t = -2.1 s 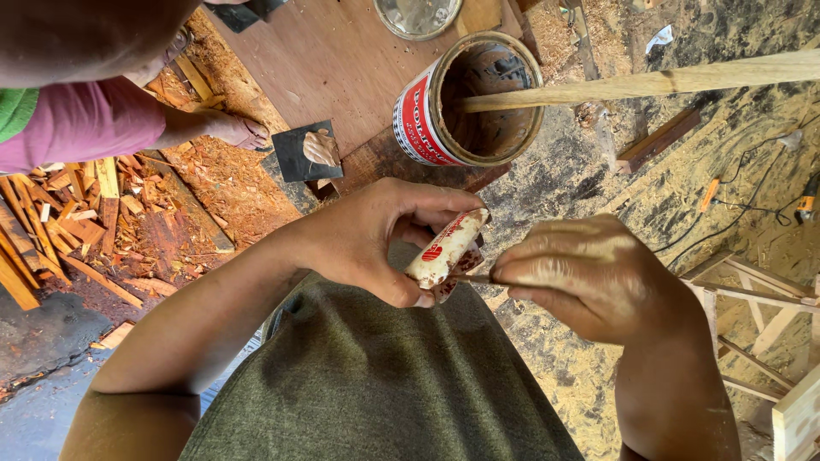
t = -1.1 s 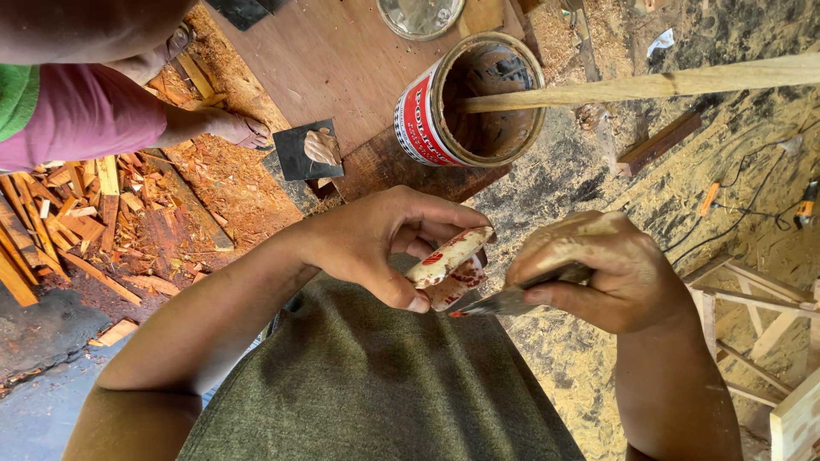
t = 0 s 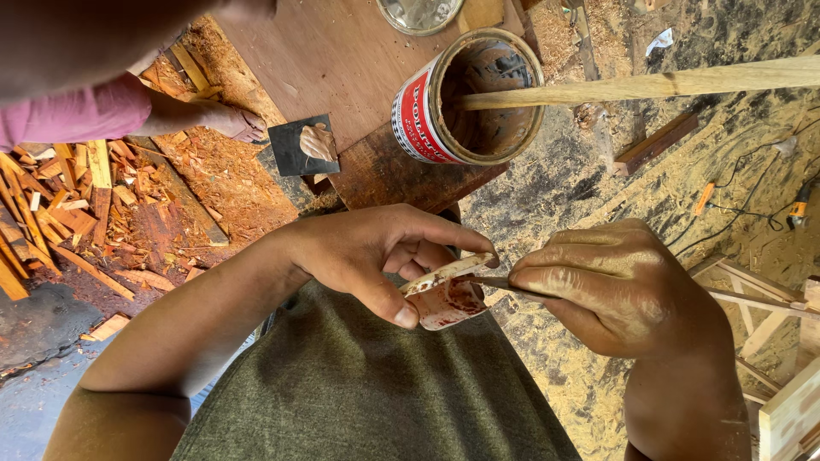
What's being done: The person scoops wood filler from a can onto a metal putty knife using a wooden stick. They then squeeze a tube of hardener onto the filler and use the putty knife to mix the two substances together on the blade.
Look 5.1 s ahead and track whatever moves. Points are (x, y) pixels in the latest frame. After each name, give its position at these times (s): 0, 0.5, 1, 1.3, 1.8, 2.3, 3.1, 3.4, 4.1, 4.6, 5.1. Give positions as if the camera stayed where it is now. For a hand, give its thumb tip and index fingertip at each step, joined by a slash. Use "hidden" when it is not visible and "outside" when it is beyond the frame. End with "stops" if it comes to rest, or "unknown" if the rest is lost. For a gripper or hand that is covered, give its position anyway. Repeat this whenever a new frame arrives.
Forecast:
white and red hardener tube: (446, 287) (444, 289) (444, 293) (443, 293) (441, 292) (436, 298) (432, 306) (430, 303) (431, 298) (429, 301) (399, 289)
dark metal putty scraper: (504, 286) (503, 295) (507, 279) (505, 284) (505, 286) (504, 287) (504, 285) (506, 286) (484, 297) (498, 285) (532, 260)
left hand: (411, 324)/(488, 246) (409, 326)/(488, 249) (401, 330)/(489, 255) (399, 329)/(488, 255) (400, 329)/(486, 252) (401, 334)/(489, 263) (394, 335)/(492, 265) (393, 333)/(492, 260) (407, 328)/(496, 255) (398, 328)/(496, 264) (374, 289)/(458, 230)
right hand: (524, 299)/(513, 277) (524, 309)/(513, 289) (522, 296)/(520, 275) (527, 298)/(524, 280) (532, 297)/(520, 282) (531, 294)/(518, 283) (524, 296)/(520, 279) (532, 297)/(531, 278) (492, 300)/(495, 290) (508, 285)/(509, 280) (546, 258)/(547, 241)

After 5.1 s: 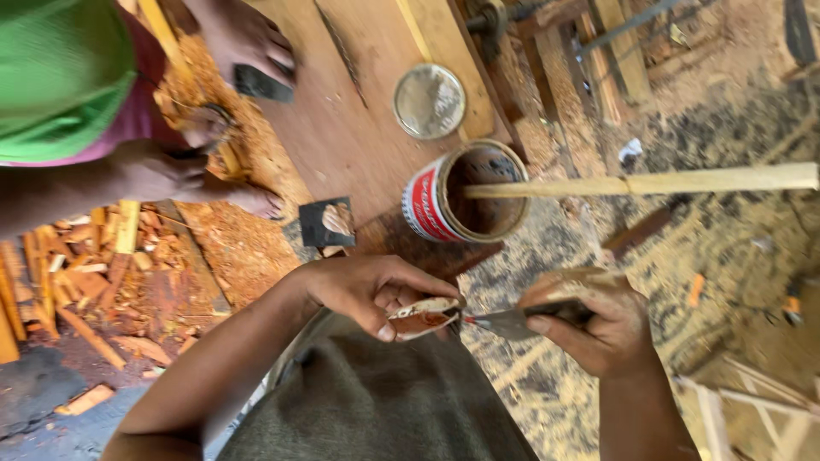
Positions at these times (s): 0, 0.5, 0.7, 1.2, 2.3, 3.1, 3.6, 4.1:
white and red hardener tube: (424, 316) (366, 171) (354, 175) stops
dark metal putty scraper: (523, 320) (487, 304) (482, 303) (475, 284) (523, 251) (514, 286) (476, 271) (445, 304)
metal mixing blade with filler: (327, 223) (327, 223) (327, 223) (337, 238) (249, 396) (359, 371) (359, 325) (330, 324)
left hand: (387, 339)/(459, 293) (378, 191)/(375, 128) (378, 203)/(370, 126) (335, 220)/(324, 223) (358, 207)/(375, 183) (365, 240)/(384, 227) (392, 249)/(419, 239) (390, 246)/(411, 240)
right hand: (534, 318)/(534, 303) (494, 304)/(490, 289) (490, 297)/(486, 282) (479, 274)/(472, 254) (537, 264)/(531, 234) (549, 305)/(521, 272) (511, 297)/(479, 269) (474, 312)/(460, 289)

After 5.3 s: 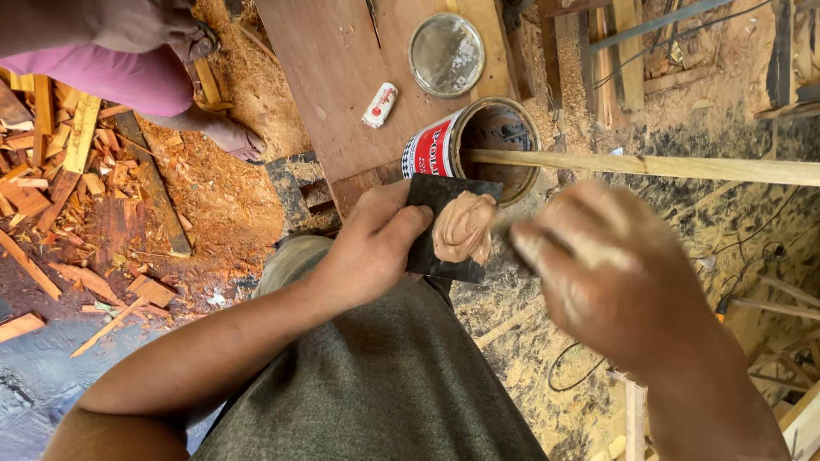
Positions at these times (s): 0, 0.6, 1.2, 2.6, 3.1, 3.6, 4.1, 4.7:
dark metal putty scraper: (510, 243) (467, 290) (503, 273) (457, 293) (465, 300) (486, 285) (517, 260) (555, 262)
metal mixing blade with filler: (451, 228) (457, 232) (455, 238) (449, 236) (455, 246) (459, 247) (462, 245) (443, 239)
left hand: (423, 212)/(436, 227) (427, 212)/(442, 225) (429, 219)/(441, 229) (422, 221)/(440, 233) (424, 226)/(436, 234) (433, 223)/(435, 233) (436, 232)/(433, 233) (401, 207)/(418, 204)
right hand: (510, 253)/(506, 243) (500, 279)/(503, 277) (506, 277)/(503, 269) (495, 297)/(496, 288) (521, 295)/(513, 291) (508, 283)/(504, 273) (508, 265)/(506, 260) (568, 273)/(567, 261)

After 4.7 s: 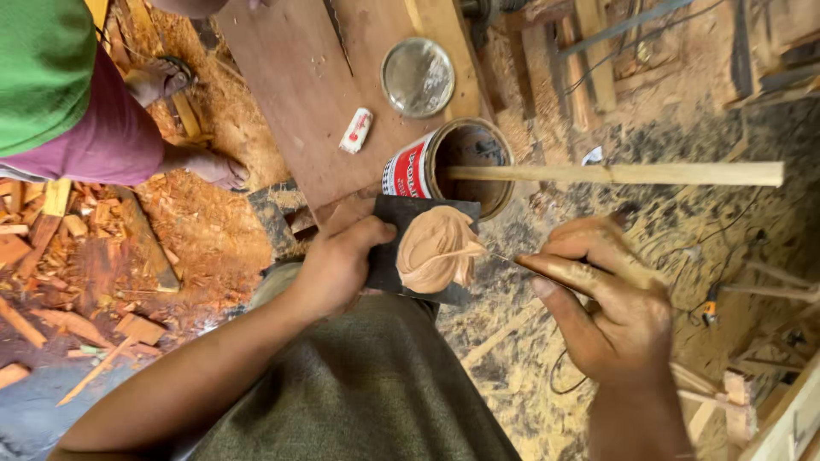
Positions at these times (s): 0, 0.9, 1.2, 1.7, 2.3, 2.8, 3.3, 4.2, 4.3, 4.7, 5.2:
dark metal putty scraper: (532, 268) (490, 291) (534, 287) (490, 295) (478, 252) (448, 278) (522, 295) (453, 260) (474, 265) (436, 290) (460, 280)
metal mixing blade with filler: (424, 248) (412, 230) (396, 214) (412, 241) (412, 255) (422, 197) (464, 221) (426, 226) (423, 228) (427, 232) (428, 236)
left hand: (381, 218)/(398, 215) (376, 207)/(392, 214) (353, 197)/(370, 195) (385, 213)/(394, 219) (400, 229)/(405, 225) (399, 166)/(402, 184) (423, 196)/(432, 199) (396, 206)/(414, 216) (394, 207)/(410, 219) (395, 210)/(412, 221) (401, 216)/(419, 227)
right hand: (545, 278)/(543, 267) (505, 313)/(484, 288) (533, 289)/(534, 278) (503, 272)/(494, 261) (486, 235)/(483, 234) (461, 263)/(464, 262) (510, 295)/(524, 272) (475, 271)/(471, 255) (480, 268)/(479, 259) (454, 296)/(455, 279) (491, 283)/(499, 291)

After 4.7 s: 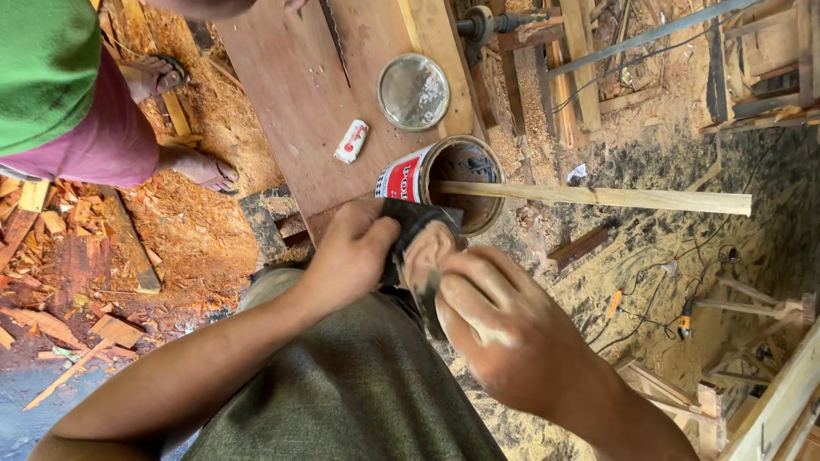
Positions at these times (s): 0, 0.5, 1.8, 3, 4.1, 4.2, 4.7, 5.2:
dark metal putty scraper: (429, 301) (452, 291) (442, 312) (530, 265) (509, 290) (524, 297) (490, 280) (516, 274)
metal mixing blade with filler: (420, 243) (421, 247) (430, 259) (417, 243) (405, 186) (416, 211) (409, 228) (416, 235)
left hand: (390, 221)/(406, 232) (395, 227)/(413, 238) (403, 237)/(423, 243) (382, 211)/(393, 220) (367, 177)/(380, 179) (382, 185)/(395, 184) (382, 194)/(394, 205) (394, 203)/(411, 208)
right hand: (447, 307)/(449, 290) (482, 294)/(490, 302) (451, 317)/(457, 304) (529, 272)/(533, 264) (511, 298)/(509, 287) (530, 297)/(531, 284) (498, 269)/(489, 259) (528, 257)/(524, 256)

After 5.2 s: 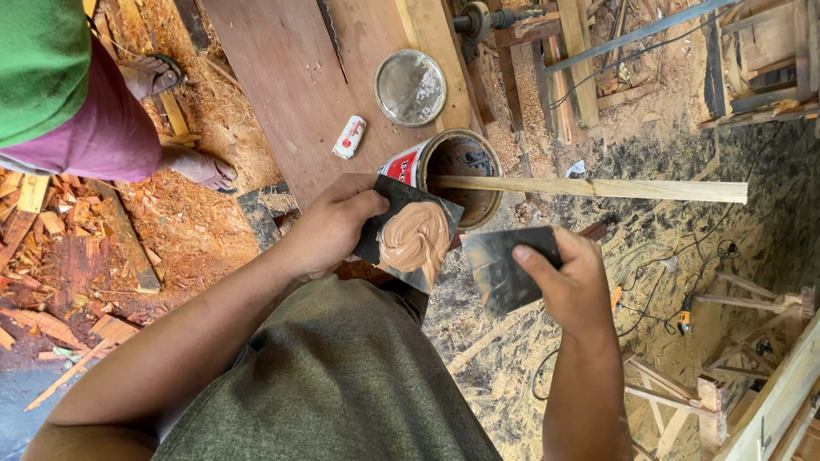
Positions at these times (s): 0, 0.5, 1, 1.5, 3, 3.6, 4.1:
dark metal putty scraper: (510, 268) (469, 254) (479, 283) (515, 295) (425, 202) (519, 204) (498, 232)
metal mixing blade with filler: (409, 232) (405, 261) (409, 178) (458, 223) (377, 162) (420, 179) (416, 157)
left hand: (386, 200)/(403, 205) (402, 226)/(411, 239) (381, 150)/(395, 163) (419, 194)/(435, 194) (358, 145)/(367, 151) (373, 152)/(386, 162) (371, 132)/(386, 142)
right hand: (520, 250)/(517, 249) (475, 238)/(473, 235) (481, 272)/(488, 266) (502, 300)/(517, 279) (426, 183)/(418, 177) (542, 217)/(550, 199) (495, 226)/(499, 220)

